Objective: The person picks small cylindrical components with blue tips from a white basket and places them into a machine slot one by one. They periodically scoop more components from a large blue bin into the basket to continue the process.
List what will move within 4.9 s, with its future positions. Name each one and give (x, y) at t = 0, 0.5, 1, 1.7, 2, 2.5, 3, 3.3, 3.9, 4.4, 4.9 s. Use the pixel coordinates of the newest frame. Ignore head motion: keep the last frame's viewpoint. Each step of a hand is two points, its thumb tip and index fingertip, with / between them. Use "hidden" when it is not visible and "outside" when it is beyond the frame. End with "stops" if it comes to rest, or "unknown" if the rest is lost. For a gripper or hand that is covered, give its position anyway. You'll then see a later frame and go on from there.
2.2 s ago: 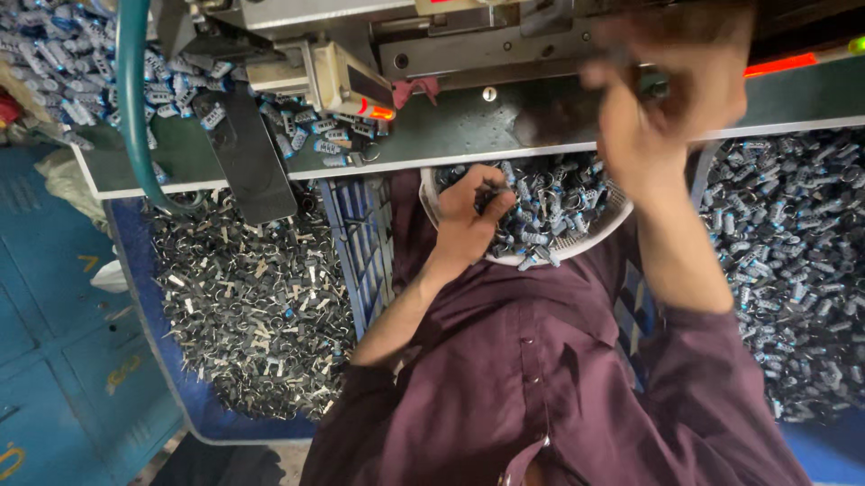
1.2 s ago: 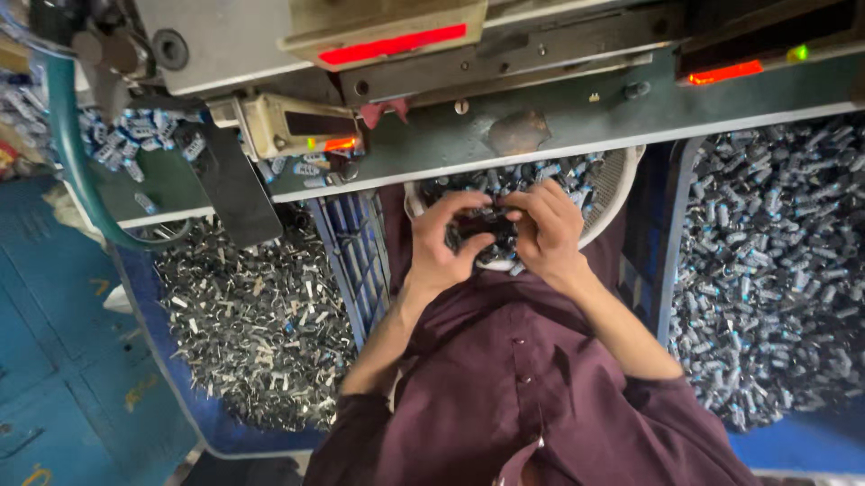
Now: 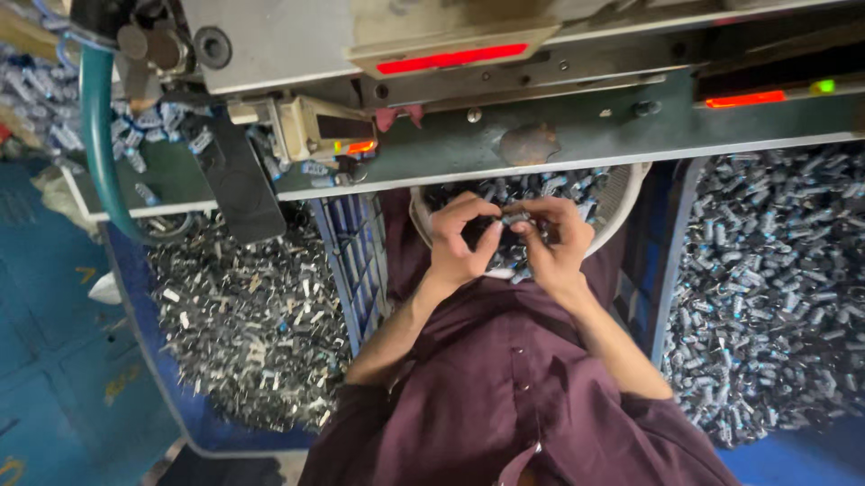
bunch of black and metal tabs: (476, 232) (444, 243) (474, 244) (478, 237) (481, 233) (483, 221) (485, 229) (502, 243) (452, 230) (476, 231) (468, 235)
blue-tipped cylindrical component: (515, 216) (559, 204) hidden hidden hidden hidden hidden hidden hidden hidden hidden
left hand: (498, 225)/(493, 215) (470, 253)/(470, 235) (500, 238)/(492, 222) (501, 233)/(498, 223) (507, 226)/(502, 216) (510, 218)/(505, 206) (506, 222)/(504, 213) (508, 233)/(509, 222) (472, 227)/(471, 214) (489, 233)/(484, 219) (486, 234)/(480, 217)
right hand: (512, 222)/(528, 206) (573, 195)/(598, 196) (581, 27)/(559, 33) (549, 40)/(540, 45) (586, 128)/(575, 99) (798, 87)/(812, 89) (532, 216)/(534, 200) (531, 218)/(547, 209) (583, 39)/(584, 29) (572, 108)/(558, 93) (508, 227)/(505, 213)

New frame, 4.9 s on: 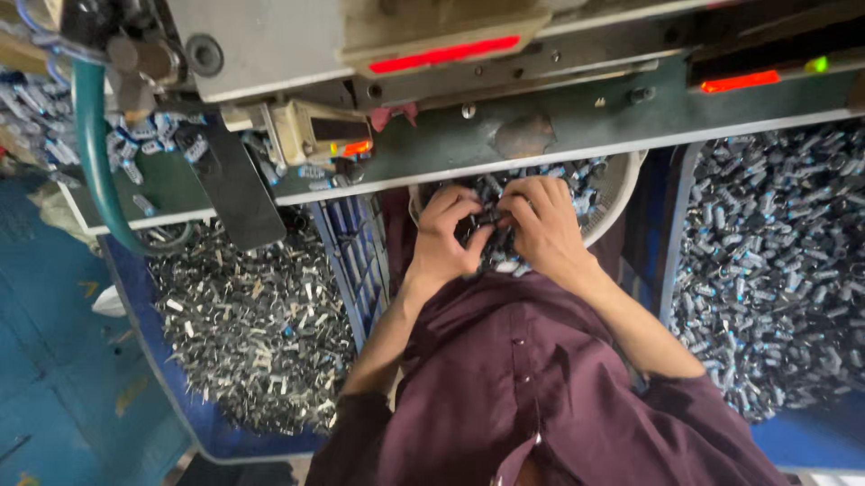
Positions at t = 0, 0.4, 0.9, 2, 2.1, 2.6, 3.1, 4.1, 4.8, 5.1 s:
bunch of black and metal tabs: (468, 229) (475, 222) (473, 227) (473, 213) (466, 214) (459, 218) (452, 213) stops
left hand: (486, 228)/(479, 211) (504, 224)/(493, 210) (501, 218)/(495, 210) (497, 210)/(498, 192) (492, 213)/(491, 184) (479, 218)/(485, 205) (476, 214)/(479, 202) (470, 209)/(466, 200) (463, 205)/(458, 186) (448, 231)/(468, 211)
right hand: (508, 220)/(504, 207) (796, 116)/(842, 73) (745, 172)/(759, 148) (537, 81)/(535, 47) (523, 42)/(522, 2) (596, 85)/(630, 48) (801, 26)/outside (477, 202)/(479, 185) (491, 64)/(493, 34) (490, 76)/(475, 28)

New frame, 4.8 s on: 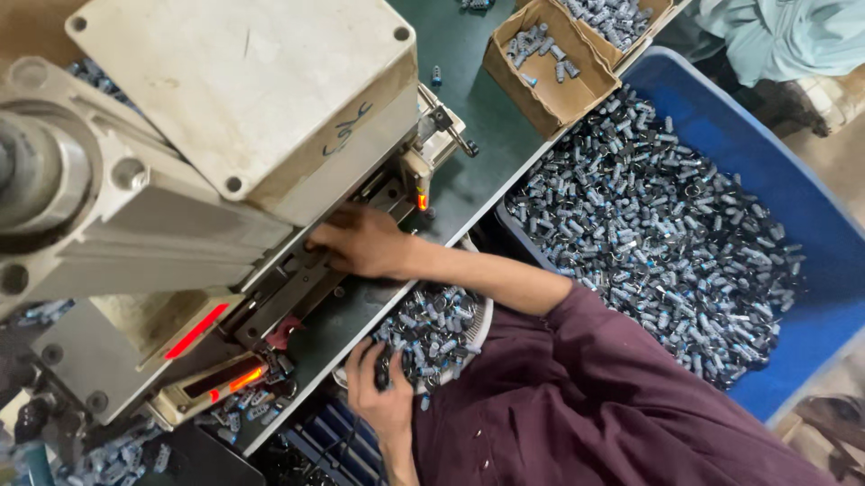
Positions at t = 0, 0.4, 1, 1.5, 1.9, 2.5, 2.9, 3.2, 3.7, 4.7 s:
bunch of black and metal tabs: (384, 369) (388, 368) (395, 368) (398, 373) (398, 364) (417, 369) (404, 367) (395, 370) (409, 361) (400, 379)
blue-tipped cylindrical component: hidden hidden hidden (411, 340) (419, 338) (420, 332) (406, 331) (392, 336) (423, 269) hidden
left hand: (394, 353)/(378, 344) (402, 381)/(404, 354) (413, 353)/(398, 356) (415, 350)/(401, 357) (415, 345)/(402, 339) (421, 351)/(413, 348) (411, 347)/(401, 348) (400, 344)/(390, 351) (423, 343)/(408, 340) (421, 369)/(409, 355)
right hand: (338, 261)/(322, 248) (341, 268)/(311, 252) (453, 161)/(458, 132) (428, 344)/(413, 323) (421, 333)/(419, 332) (423, 342)/(428, 318) (409, 330)/(408, 322) (395, 336)/(395, 328) (430, 272)/(429, 242) (456, 183)/(466, 136)

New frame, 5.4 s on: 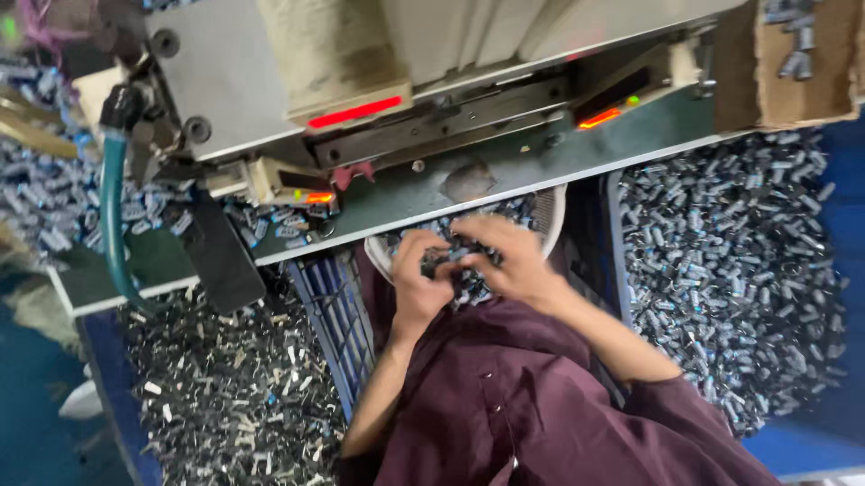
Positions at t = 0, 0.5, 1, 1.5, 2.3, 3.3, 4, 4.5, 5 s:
bunch of black and metal tabs: (432, 263) (431, 271) (445, 284) (411, 277) (438, 262) (437, 270) (434, 269) (426, 280) (432, 276)
blue-tipped cylindrical component: (457, 252) (458, 254) (504, 219) hidden hidden hidden hidden hidden hidden
blue-tipped cylindrical component: hidden hidden hidden hidden hidden (461, 244) (498, 166) hidden hidden
left hand: (449, 259)/(442, 245) (447, 263)/(441, 251) (461, 272)/(451, 266) (426, 263)/(421, 245) (461, 256)/(450, 244) (456, 261)/(444, 252) (446, 263)/(438, 247) (437, 269)/(430, 260) (447, 279)/(440, 259)
right hand: (481, 251)/(474, 229) (467, 257)/(467, 244) (500, 223)/(520, 218) (487, 73)/(477, 75) (664, 99)/(678, 69) (478, 243)/(479, 233) (518, 159)/(526, 156) (535, 141)/(521, 141) unknown

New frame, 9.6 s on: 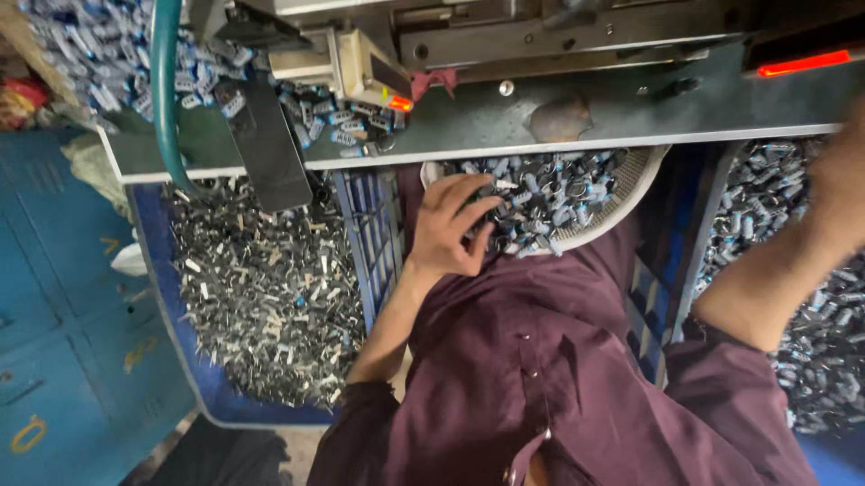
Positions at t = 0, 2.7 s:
bunch of black and metal tabs: (478, 220) (488, 204)
left hand: (488, 223)/(493, 197) (509, 198)/(504, 193)

